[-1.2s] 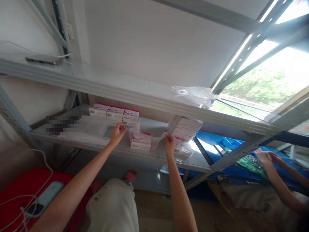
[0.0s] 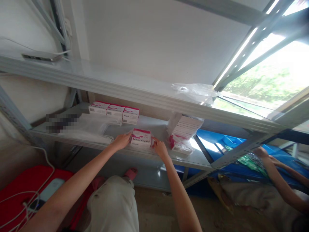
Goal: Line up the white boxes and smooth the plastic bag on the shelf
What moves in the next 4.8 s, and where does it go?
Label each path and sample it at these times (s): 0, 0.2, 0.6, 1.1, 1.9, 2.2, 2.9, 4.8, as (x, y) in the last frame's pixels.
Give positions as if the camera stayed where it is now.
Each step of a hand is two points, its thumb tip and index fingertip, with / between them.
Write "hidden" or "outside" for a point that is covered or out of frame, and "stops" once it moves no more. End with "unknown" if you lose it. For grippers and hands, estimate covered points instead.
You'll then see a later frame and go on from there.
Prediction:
white and pink box: (141, 139) (141, 139) (141, 139) (141, 139) (142, 139) (144, 136) (147, 132) (146, 120)
left hand: (129, 139)/(133, 135) (132, 133)/(134, 132) (132, 134)/(134, 133) (126, 145)/(130, 142) (136, 146)/(143, 132) (138, 143)/(144, 129) (142, 137)/(146, 124) (153, 118)/(154, 116)
right hand: (156, 143)/(153, 138) (154, 138)/(150, 133) (152, 139)/(149, 135) (155, 153)/(152, 146) (148, 147)/(144, 132) (150, 145)/(147, 131) (153, 138)/(150, 126) unknown

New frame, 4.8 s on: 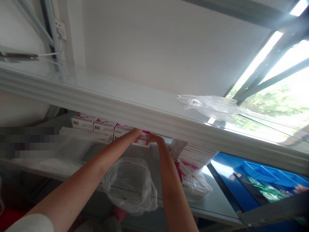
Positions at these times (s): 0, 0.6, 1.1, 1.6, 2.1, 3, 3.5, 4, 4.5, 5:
clear plastic bag: (130, 185) (130, 185) (130, 186) (121, 191) (119, 206) outside (129, 223) (121, 224) (116, 218) (131, 177)
left hand: (151, 137)/(152, 134) (147, 144)/(151, 133) (113, 144)/(119, 135) (113, 188)/(116, 173) (108, 187)/(110, 186) (98, 186)/(107, 179) (109, 208)/(104, 208) (95, 190)/(95, 186) (90, 175)/(92, 172) (110, 150)/(111, 150)

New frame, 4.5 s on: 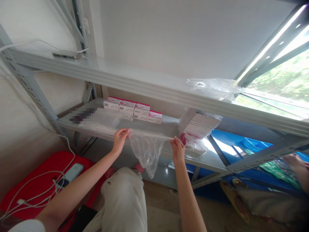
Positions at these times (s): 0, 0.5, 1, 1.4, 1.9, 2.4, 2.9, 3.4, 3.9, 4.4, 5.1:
clear plastic bag: (147, 150) (152, 137) (154, 128) (154, 130) (154, 131) (156, 135) (155, 138) (154, 138) (150, 142) (148, 139) (143, 140)
left hand: (130, 130)/(129, 131) (136, 121)/(136, 121) (147, 128)/(148, 123) (149, 127)/(150, 126) (136, 129)/(134, 127) (136, 139)/(141, 137) (133, 144)/(137, 142) (133, 146)/(141, 144) (129, 146)/(137, 145) (130, 145)/(138, 140) (137, 126)/(135, 126)
right hand: (176, 139)/(175, 139) (174, 129)/(172, 130) unknown

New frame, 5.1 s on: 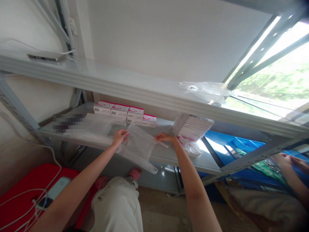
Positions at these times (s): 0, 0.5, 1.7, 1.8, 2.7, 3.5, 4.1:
clear plastic bag: (138, 146) (141, 146) (151, 143) (149, 144) (146, 142) (143, 139) (141, 138)
left hand: (130, 132)/(128, 132) (133, 129)/(132, 131) (140, 133)/(142, 128) (143, 141)/(142, 135) (136, 140)/(135, 133) (139, 136)/(139, 130) (136, 135)/(138, 128)
right hand: (156, 141)/(156, 139) (159, 136)/(159, 138) (163, 139)/(165, 133) (155, 149)/(156, 142) (165, 156)/(161, 155) (144, 147)/(146, 138) (141, 135)/(139, 128)

